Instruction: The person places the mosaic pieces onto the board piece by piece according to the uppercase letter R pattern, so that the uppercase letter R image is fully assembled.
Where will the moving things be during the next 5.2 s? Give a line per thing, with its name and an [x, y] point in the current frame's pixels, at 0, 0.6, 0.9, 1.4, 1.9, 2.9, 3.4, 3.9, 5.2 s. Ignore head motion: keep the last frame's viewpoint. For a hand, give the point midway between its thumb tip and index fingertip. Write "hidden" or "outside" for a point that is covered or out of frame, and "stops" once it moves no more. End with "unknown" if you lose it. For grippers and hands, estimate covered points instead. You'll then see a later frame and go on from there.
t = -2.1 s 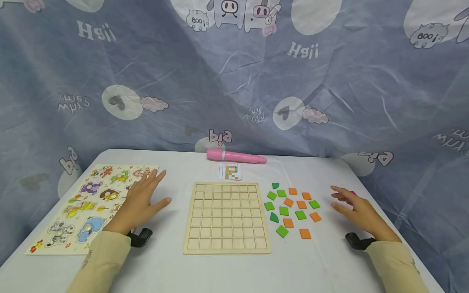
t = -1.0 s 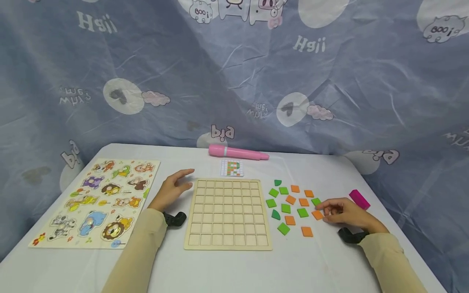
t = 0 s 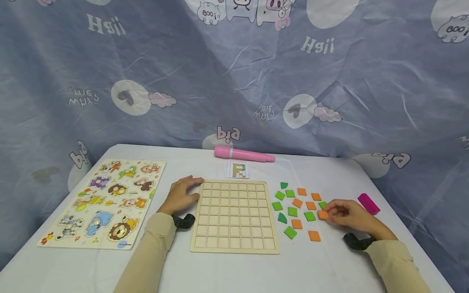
orange square tile: [322, 215] [306, 207] [293, 202] [275, 195] [257, 193] [231, 191] [225, 193] stops
right hand: [332, 216] [314, 208] [302, 204] [283, 196] [265, 194] [238, 191] [233, 194] [232, 194] [285, 206]

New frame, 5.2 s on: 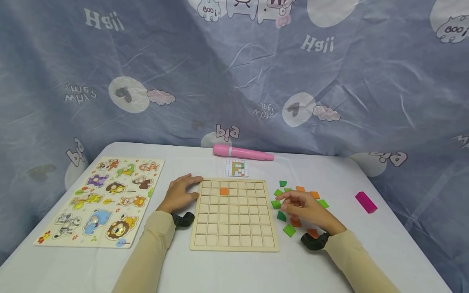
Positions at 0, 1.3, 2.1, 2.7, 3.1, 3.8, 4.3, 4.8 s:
light green square tile: [289, 230] [289, 230] [288, 230] [283, 213] [271, 200] [251, 192] [239, 190] [234, 191]
right hand: [285, 204] [298, 230] [297, 230] [293, 215] [279, 201] [260, 191] [247, 191] [242, 192]

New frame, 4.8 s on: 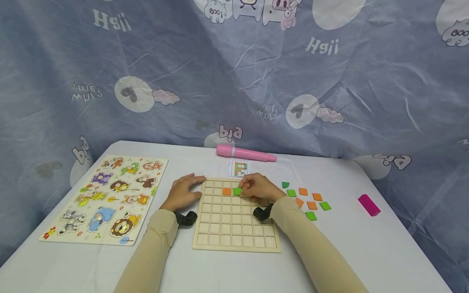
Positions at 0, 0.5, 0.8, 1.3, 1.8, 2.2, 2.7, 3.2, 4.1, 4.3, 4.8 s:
orange square tile: [316, 236] [316, 236] [316, 236] [316, 236] [316, 236] [316, 236] [316, 236] [316, 236] [315, 228] [313, 225] [298, 217]
right hand: [245, 192] [244, 193] [245, 191] [269, 192] [302, 206] [309, 210] [322, 222] [327, 235] [325, 230] [323, 227] [307, 219]

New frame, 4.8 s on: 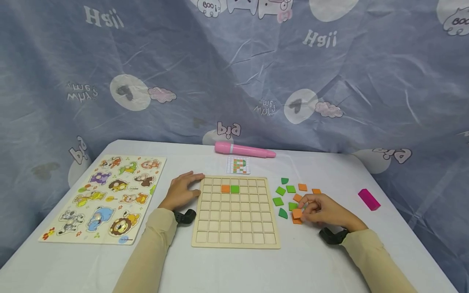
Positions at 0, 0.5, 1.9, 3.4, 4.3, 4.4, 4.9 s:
orange square tile: [298, 213] [281, 200] [248, 189] [244, 189] stops
right hand: [307, 215] [291, 202] [255, 189] [275, 196] [291, 209] [291, 212] [292, 215]

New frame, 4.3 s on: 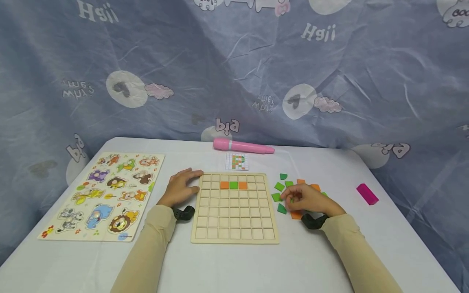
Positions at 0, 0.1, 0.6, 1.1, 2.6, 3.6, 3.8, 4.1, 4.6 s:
dark green quarter-circle tile: [281, 209] [281, 209] [282, 209] [285, 210] [257, 185] [251, 186] stops
right hand: [289, 205] [289, 208] [290, 211] [292, 212] [261, 186] [255, 186] [257, 184] [268, 185] [300, 190]

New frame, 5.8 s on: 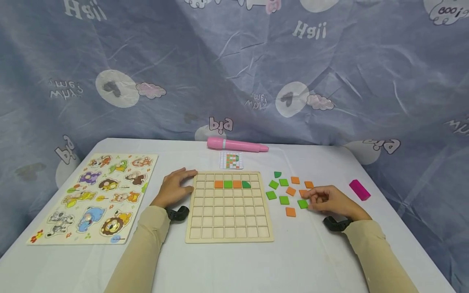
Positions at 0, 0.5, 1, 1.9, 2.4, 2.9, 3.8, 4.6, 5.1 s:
light green square tile: [303, 204] [303, 205] [298, 201] [251, 189] [232, 189] [220, 191] stops
right hand: [313, 203] [313, 206] [308, 202] [259, 191] [240, 190] [228, 193] [238, 191] [287, 193] [295, 199]

